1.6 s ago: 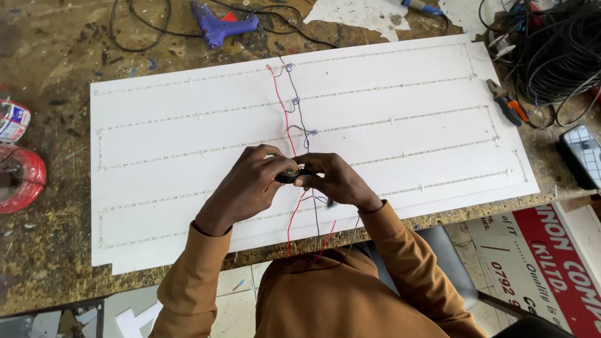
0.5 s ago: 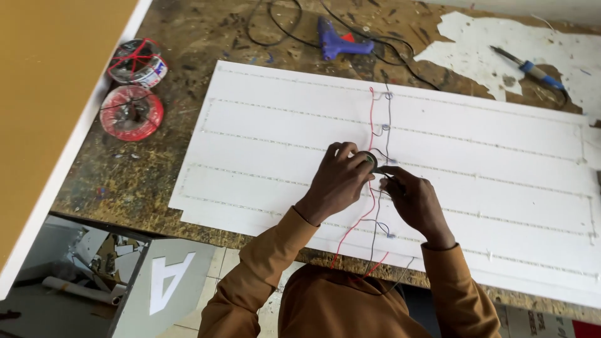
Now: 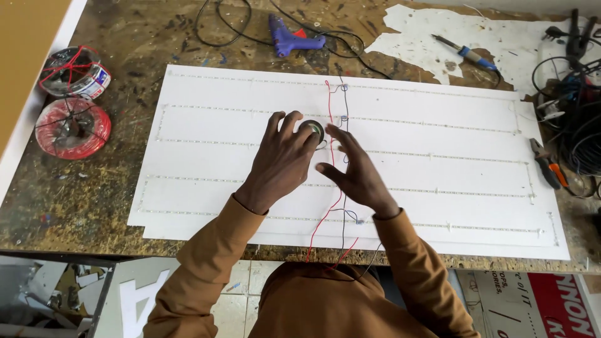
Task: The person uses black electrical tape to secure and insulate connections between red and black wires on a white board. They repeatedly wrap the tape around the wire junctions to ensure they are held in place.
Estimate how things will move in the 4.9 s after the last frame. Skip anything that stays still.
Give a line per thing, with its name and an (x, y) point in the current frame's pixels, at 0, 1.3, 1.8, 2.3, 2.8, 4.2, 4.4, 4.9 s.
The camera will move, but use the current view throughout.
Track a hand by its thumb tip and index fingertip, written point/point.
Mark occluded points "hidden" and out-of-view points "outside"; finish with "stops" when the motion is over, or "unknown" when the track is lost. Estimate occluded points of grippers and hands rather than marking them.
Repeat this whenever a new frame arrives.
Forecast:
black electrical tape roll: (312, 131) (340, 163) (318, 168) (291, 154) stops
strip of black tape: hidden hidden (434, 161) (395, 191) (366, 184) (366, 198) (367, 210) (362, 212)
thin black wire: (347, 160) (347, 160) (347, 160) (347, 160) (347, 160) (353, 163) (351, 167) (354, 172)
left hand: (309, 150)/(314, 141) (344, 175)/(343, 174) (315, 176)/(319, 175) (322, 168)/(321, 165) (366, 184)/(365, 181) (360, 214)/(342, 206) (352, 218)/(341, 211) (346, 222)/(343, 206)
right hand: (316, 168)/(327, 126) (352, 171)/(355, 180) (440, 144)/(432, 146) (393, 180)/(387, 166) (364, 194)/(363, 167) (373, 197)/(367, 203) (372, 206)/(367, 212) (367, 210)/(362, 213)

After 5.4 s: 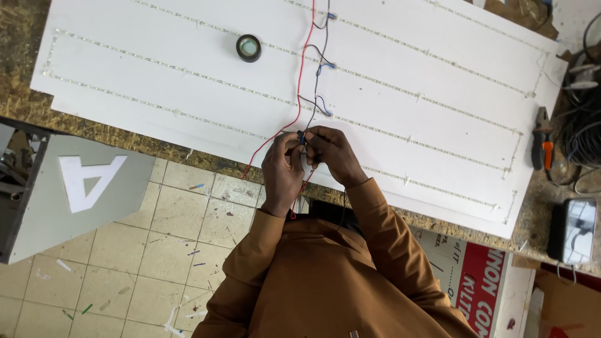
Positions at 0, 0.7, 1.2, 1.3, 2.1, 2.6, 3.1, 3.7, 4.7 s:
strip of black tape: (302, 140) (302, 138) (303, 142) (303, 142) (302, 144) (293, 132) (293, 130) (299, 130) (287, 127)
thin black wire: (317, 80) (318, 70) (315, 71) (314, 72) (319, 74) (311, 72) (312, 73) (317, 71) (319, 66)
left hand: (297, 145)/(296, 132) (299, 143)/(291, 125) (294, 142)/(297, 133) (292, 143)/(297, 135) (294, 144)/(300, 145) (294, 141)/(297, 143) (296, 137)/(299, 139) (300, 138)/(304, 140) (306, 136)/(314, 130)
right hand: (306, 134)/(299, 138) (306, 135)/(299, 141) (305, 134)/(300, 144) (306, 137)/(302, 145) (303, 135)/(303, 146) (294, 124)/(291, 132) (296, 124)/(292, 129) (302, 122)/(295, 126) (320, 135)/(317, 105)

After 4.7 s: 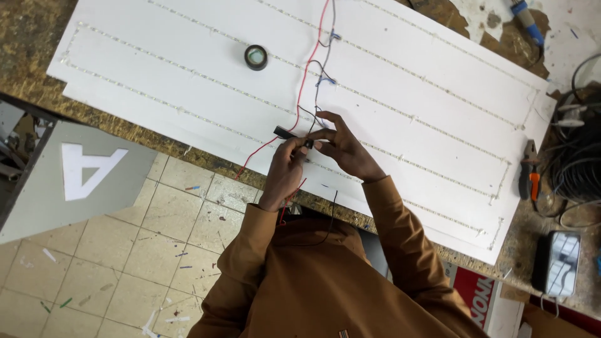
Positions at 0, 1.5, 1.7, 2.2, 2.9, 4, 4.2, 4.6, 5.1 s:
strip of black tape: (285, 134) (303, 144) (303, 143) (303, 140) (306, 131) (322, 143) (321, 143) (303, 139) (299, 149)
thin black wire: (320, 80) (322, 82) (322, 82) (324, 78) (321, 86) (327, 88) (334, 85) stops
right hand: (316, 144)/(316, 116) (300, 132)/(299, 137) (304, 136)/(302, 143) (326, 98)/(304, 100) (349, 61)/(343, 48) (330, 146)/(332, 152) (327, 145)/(330, 146) (294, 133)/(293, 136) (289, 134)/(289, 137)

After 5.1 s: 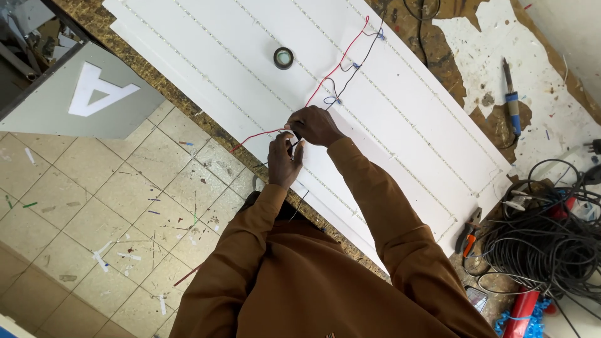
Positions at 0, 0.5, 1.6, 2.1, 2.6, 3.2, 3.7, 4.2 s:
strip of black tape: (291, 141) (296, 133) (298, 132) (295, 129) (294, 133) (292, 131) (282, 121) (296, 137)
left hand: (302, 143)/(294, 135) (300, 142)/(304, 138) (291, 132)/(294, 137) (288, 129)/(293, 137) (287, 133)/(293, 141) (286, 135)/(293, 141) (301, 140)/(301, 137) (298, 147)/(299, 144)
right hand: (288, 125)/(287, 127) (289, 121)/(285, 106) (305, 130)/(294, 121) (301, 129)/(290, 112) (298, 126)/(295, 124) (296, 127)/(291, 122) (292, 125)/(292, 126) (307, 136)/(288, 124)

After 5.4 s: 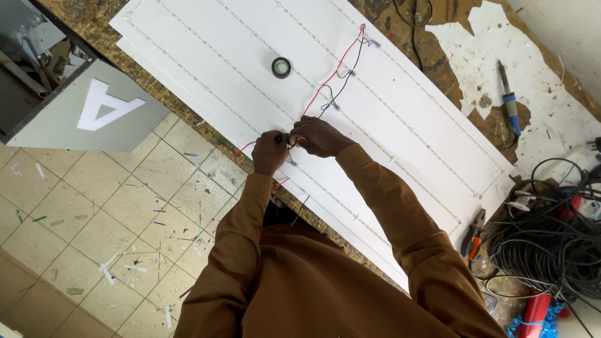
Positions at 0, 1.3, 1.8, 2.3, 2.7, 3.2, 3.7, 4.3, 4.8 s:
strip of black tape: (285, 140) (302, 151) (292, 138) (286, 137) (293, 144) (298, 148) (289, 139) (289, 138) (296, 141)
left hand: (288, 137)/(288, 140) (297, 148)/(300, 145) (284, 140)/(288, 144) (285, 142)/(282, 132) (287, 150)/(289, 139) (293, 148)/(297, 147) (287, 140)/(285, 142) (295, 151)/(297, 151) (293, 144)/(295, 142)
right hand: (294, 143)/(292, 145) (304, 137)/(299, 138) (299, 139)/(300, 140) (295, 141)/(295, 140) (303, 144)/(292, 143) (299, 140)/(296, 141) (299, 139)/(299, 140) (302, 141)/(305, 143) (297, 139)/(303, 142)

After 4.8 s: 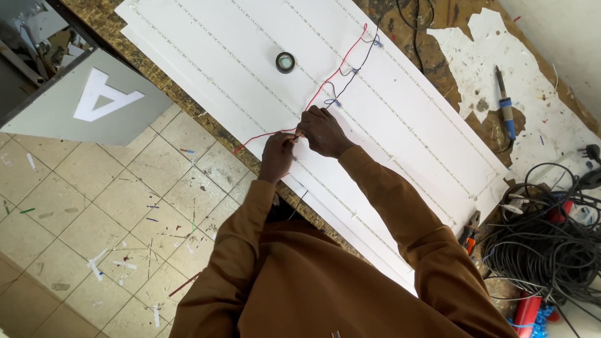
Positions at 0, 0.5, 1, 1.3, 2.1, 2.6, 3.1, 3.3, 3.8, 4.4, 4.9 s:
thin black wire: (337, 97) (334, 96) (335, 95) (333, 94) (337, 98) (338, 96) (330, 84) (332, 84) (336, 96) stops
right hand: (298, 133)/(303, 137) (293, 138)/(294, 133) (295, 133)/(297, 134) (299, 129)/(297, 128) (294, 126)/(290, 110) (300, 136)/(299, 133) (292, 126)/(296, 127) (291, 125)/(300, 129) (296, 128)/(297, 117) (302, 136)/(303, 132) (303, 129)/(308, 129)

